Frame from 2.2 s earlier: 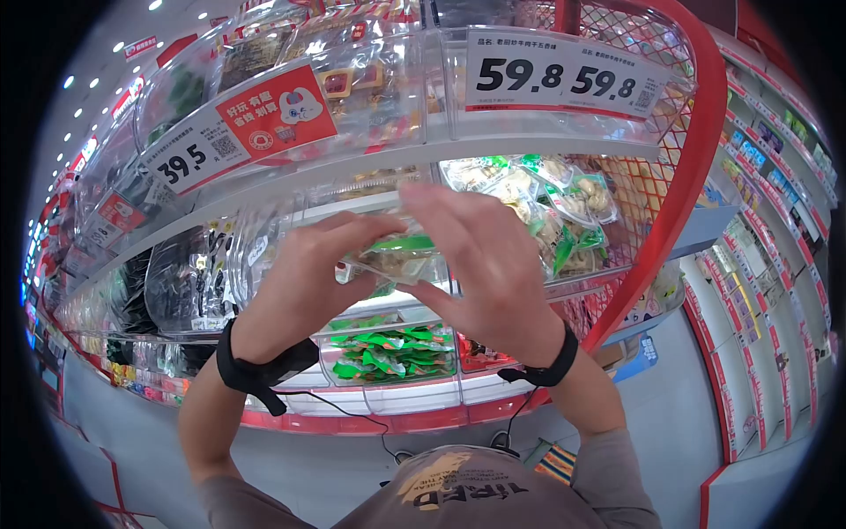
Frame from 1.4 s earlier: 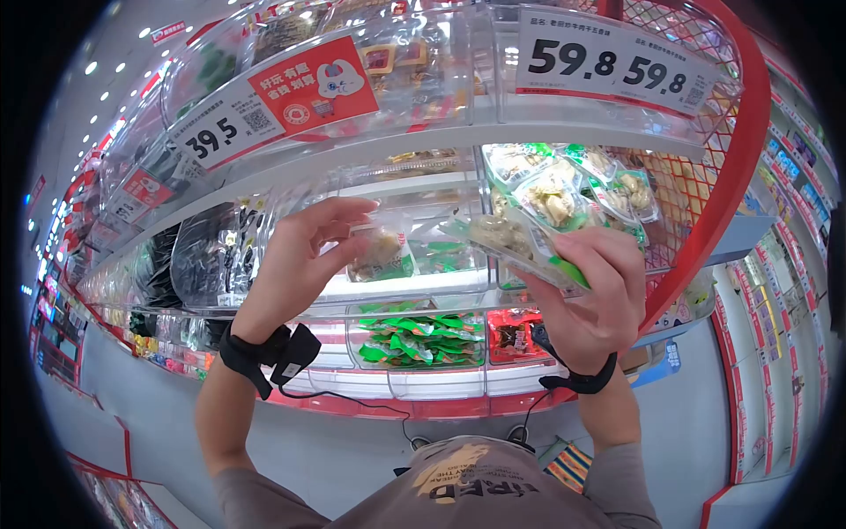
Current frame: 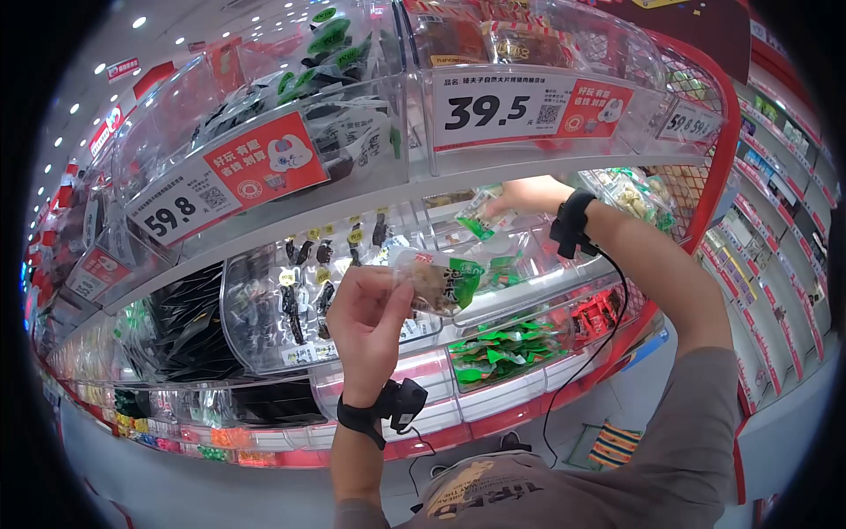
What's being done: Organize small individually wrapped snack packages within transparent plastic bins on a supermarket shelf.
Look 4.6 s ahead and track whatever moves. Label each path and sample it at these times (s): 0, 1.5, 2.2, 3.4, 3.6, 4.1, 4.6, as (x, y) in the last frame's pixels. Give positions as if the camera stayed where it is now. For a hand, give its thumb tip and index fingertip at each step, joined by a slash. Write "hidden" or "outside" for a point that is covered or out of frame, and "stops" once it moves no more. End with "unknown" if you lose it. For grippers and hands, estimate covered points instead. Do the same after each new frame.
clear and green snack packet: (440, 282) (439, 259) (477, 251) (472, 276) (485, 290) (481, 286) (479, 292)
left hand: (406, 288)/(396, 287) (400, 283)/(385, 264) (407, 286)/(421, 275) (409, 290)/(421, 286) stops
right hand: (490, 214)/(490, 180) (458, 261)/(418, 242) (485, 244)/(467, 244) (467, 285)/(461, 265) (479, 302)/(470, 288) (474, 293)/(471, 278) (474, 300)/(465, 286)

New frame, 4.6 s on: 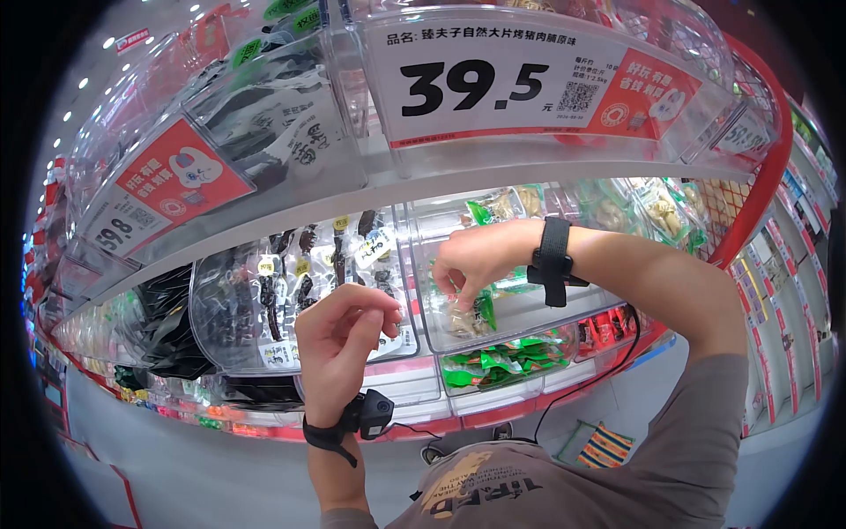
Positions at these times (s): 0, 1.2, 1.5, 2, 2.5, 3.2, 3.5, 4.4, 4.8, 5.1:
clear and green snack packet: (493, 209) (469, 222) (467, 241) (458, 270) stops
clear and green snack packet: (530, 201) (530, 201) (530, 201) (530, 201) (530, 201) (525, 202) (488, 190) (454, 213) (446, 227) (447, 228)
right hand: (466, 311)/(458, 292) (473, 230)/(458, 200) (468, 238)/(457, 210) (459, 268)/(452, 243) (457, 276)/(451, 247) (533, 215)/(532, 190) (497, 204)/(497, 181) (462, 214)/(456, 183) (451, 232)/(433, 209) (453, 224)/(439, 195)

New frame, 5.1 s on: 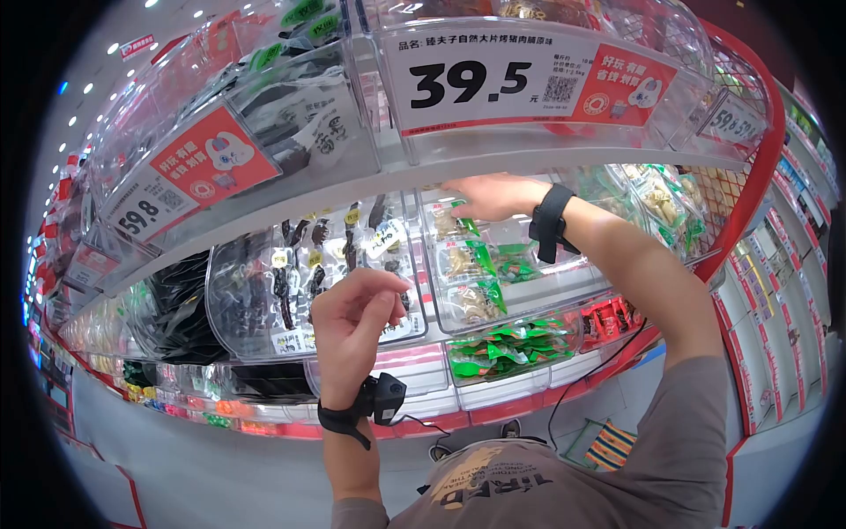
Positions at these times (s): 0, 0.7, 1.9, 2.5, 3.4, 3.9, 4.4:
clear and green snack packet: hidden (676, 203) (541, 299) (519, 295) (455, 195) (450, 197) (449, 196)
left hand: (388, 294)/(404, 289) (387, 305)/(401, 301) (504, 311)/(494, 298) (481, 308)/(477, 264) (381, 283)/(393, 285) stops
right hand: (459, 217)/(445, 190) (666, 216)/(678, 191) (566, 291)/(520, 294) (541, 285)/(512, 261) (463, 170)/(464, 177) (458, 176)/(468, 177) (458, 180)/(465, 179)

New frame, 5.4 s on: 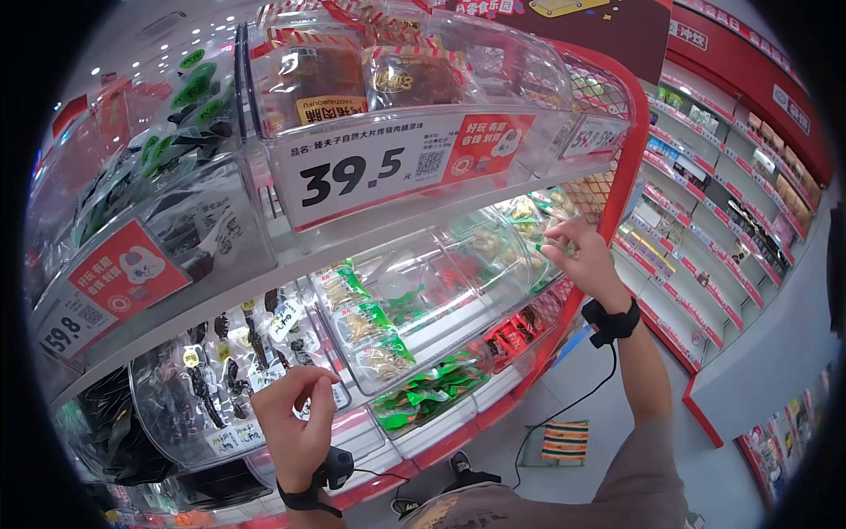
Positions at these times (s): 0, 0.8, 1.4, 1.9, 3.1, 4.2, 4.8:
clear and green snack packet: (550, 242) (554, 264) (517, 341) (468, 306) (433, 332) (442, 328) (442, 328)
left hand: (323, 380)/(330, 379) (554, 364)/(534, 312) (534, 348)/(514, 326) (468, 328)/(448, 313) (409, 350)/(407, 368) (411, 347)/(402, 340) (413, 345)/(407, 339)
right hand: (547, 249)/(551, 237) (577, 262)/(582, 260) (539, 324)/(513, 310) (482, 296)/(480, 282) (431, 326)/(419, 322) (561, 220)/(552, 208) (563, 218)/(564, 209)

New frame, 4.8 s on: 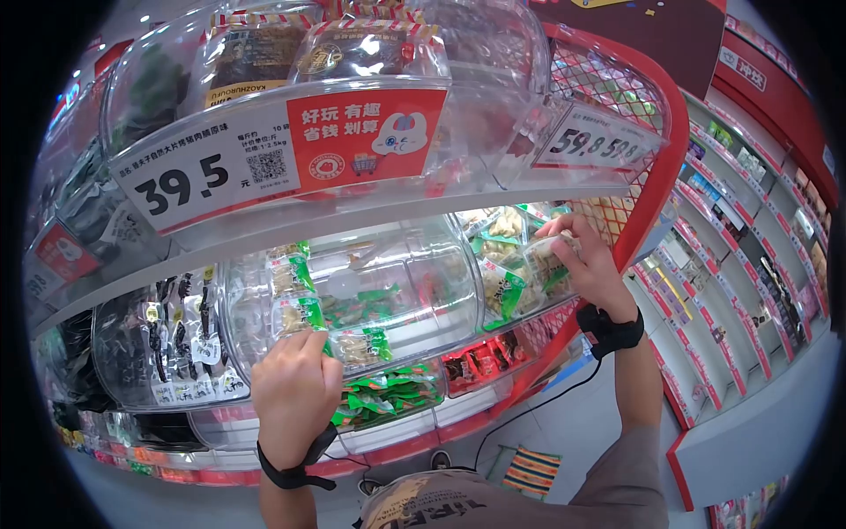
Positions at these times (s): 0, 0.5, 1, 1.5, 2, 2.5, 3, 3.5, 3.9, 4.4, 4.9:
clear and green snack packet: (550, 262) (518, 293) (379, 349) (344, 297) (354, 294) (354, 304) stops
clear and green snack packet: hidden hidden hidden hidden hidden hidden (501, 291) (506, 286) (471, 297) (379, 272) (340, 261)
left hand: (322, 357)/(321, 349) (330, 355)/(333, 333) (366, 366)/(365, 331) (310, 307)/(308, 303) (389, 368)/(369, 363) (397, 382)/(370, 364) (395, 358)/(364, 343) (388, 356)/(358, 344) (359, 335)/(359, 326) (374, 351)/(350, 347) (372, 352)/(346, 355)
right hand: (551, 245)/(555, 234) (540, 285)/(550, 265) (387, 346)/(406, 325) (340, 292)/(332, 263) (357, 283)/(344, 271) (353, 289)/(343, 276) (522, 265)/(521, 248) (519, 273)/(527, 265) (501, 284)/(507, 275) (322, 260)/(322, 251) (346, 249)/(342, 250)

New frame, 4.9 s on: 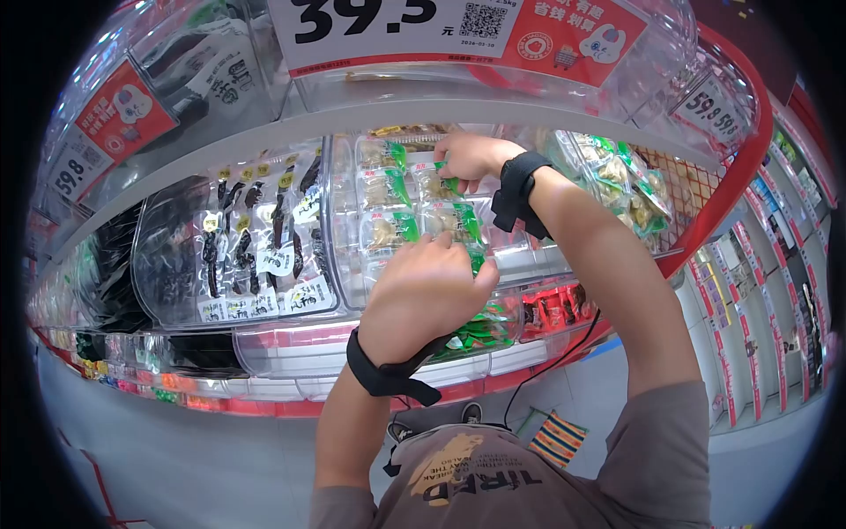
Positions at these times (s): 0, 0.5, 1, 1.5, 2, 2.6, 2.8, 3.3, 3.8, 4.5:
clear and green snack packet: (440, 181) (440, 186) (439, 188) (445, 183) (443, 179) (451, 177) (436, 182) (435, 181) (446, 179) (469, 175)
left hand: (485, 272)/(449, 274) (482, 272)/(452, 270) (480, 278)/(453, 261) (475, 269)/(454, 266) (467, 266)/(470, 250) (473, 272)/(470, 258) (470, 273)/(468, 255) (469, 269)/(460, 254) (491, 262)/(464, 261) (484, 252)/(478, 234)
right hand: (448, 169)/(440, 171) (420, 174)/(433, 165) (417, 189)/(431, 168) (435, 179)/(436, 178) (434, 170)/(427, 166) (440, 181)/(434, 167) (426, 187)/(422, 171) (419, 187)/(424, 172) (449, 188)/(447, 182) (666, 225)/(663, 200)

